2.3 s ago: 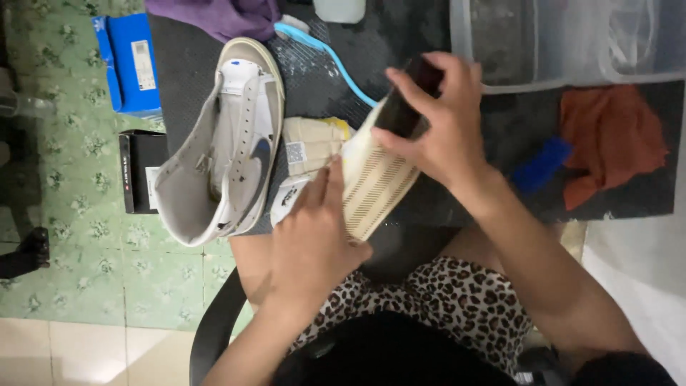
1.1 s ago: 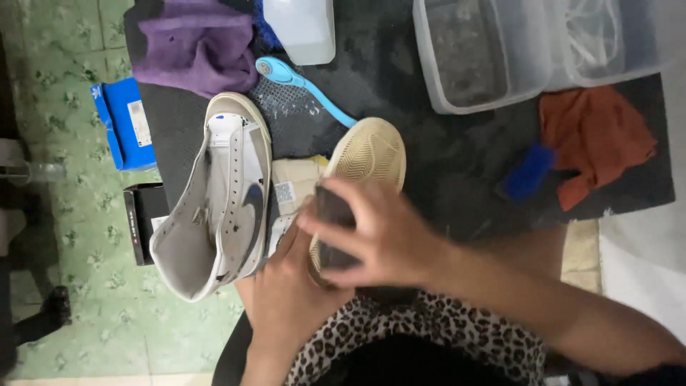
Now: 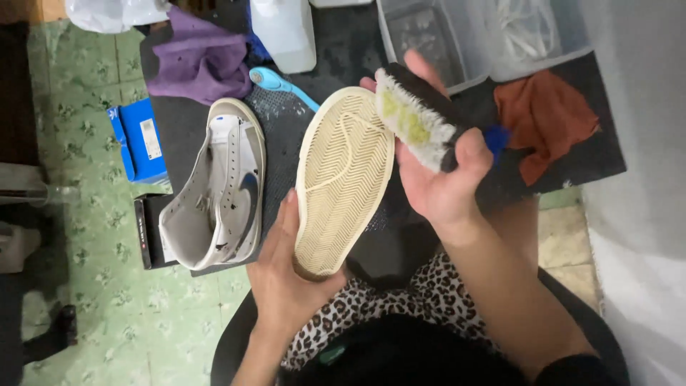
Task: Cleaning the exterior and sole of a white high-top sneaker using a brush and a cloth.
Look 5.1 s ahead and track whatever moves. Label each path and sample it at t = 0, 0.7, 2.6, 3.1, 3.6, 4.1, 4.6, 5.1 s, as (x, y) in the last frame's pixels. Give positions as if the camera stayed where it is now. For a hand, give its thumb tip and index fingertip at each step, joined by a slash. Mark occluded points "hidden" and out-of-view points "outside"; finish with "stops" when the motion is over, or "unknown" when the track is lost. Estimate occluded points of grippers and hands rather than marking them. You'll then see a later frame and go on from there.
white high-top sneaker with cream sole: (340, 182) (318, 176) (322, 167) (319, 165) (333, 161) (318, 167) (304, 170) (315, 183)
black scrub brush with white and yellow bristles: (420, 116) (374, 138) hidden hidden (354, 114) (324, 118) (319, 185) (320, 145)
left hand: (339, 263)/(288, 196) (369, 243)/(257, 146) (341, 229)/(312, 187) (330, 224)/(320, 185) (335, 223)/(327, 189) (331, 235)/(305, 189) (337, 240)/(272, 152) (339, 253)/(280, 156)
right hand: (472, 137)/(407, 63) (456, 199)/(364, 79) unknown

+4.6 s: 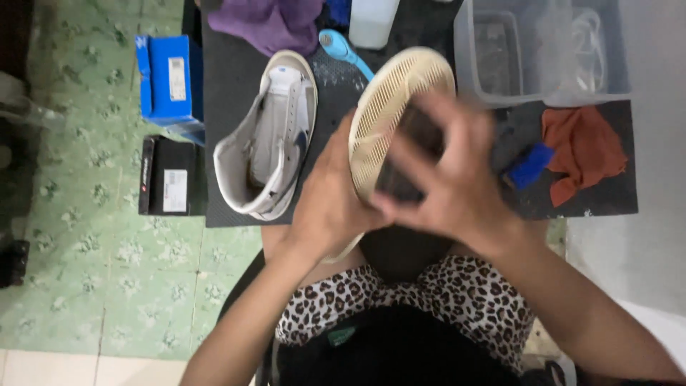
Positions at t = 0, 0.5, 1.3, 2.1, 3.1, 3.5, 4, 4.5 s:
white high-top sneaker with cream sole: (384, 139) (389, 155) (394, 160) (383, 167) (395, 120) (400, 121) (399, 122) (415, 147)
black scrub brush with white and yellow bristles: (413, 153) (436, 111) (405, 189) (474, 122) (420, 139) (466, 85) (406, 151) (546, 162)
left hand: (395, 216)/(358, 114) (391, 229)/(364, 120) (392, 241)/(364, 137) (387, 235)/(349, 129) (430, 192)/(381, 50) (425, 199)/(378, 58) (430, 214)/(370, 61) (437, 217)/(359, 32)
right hand: (379, 187)/(392, 122) (383, 147)/(404, 87) (386, 205)/(403, 160) (420, 154)/(444, 86) (393, 169)/(404, 102) (389, 150)/(407, 90) (382, 173)/(384, 90) (619, 261)/(531, 79)

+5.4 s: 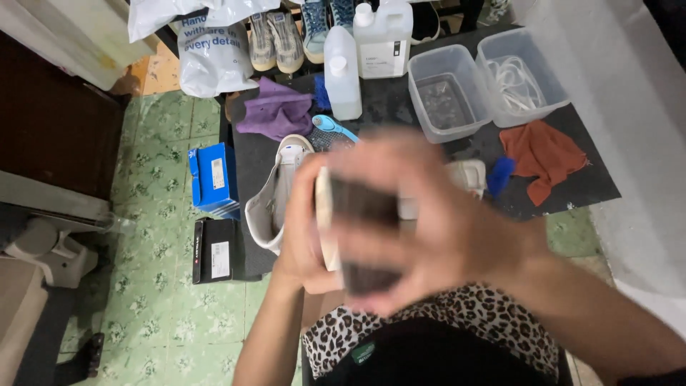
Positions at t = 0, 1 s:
white high-top sneaker with cream sole: (370, 209) (353, 221)
black scrub brush with white and yellow bristles: (362, 234) (497, 111)
left hand: (360, 264)/(340, 163) (317, 269)/(296, 168)
right hand: (348, 282)/(332, 214) (533, 100)/(483, 95)

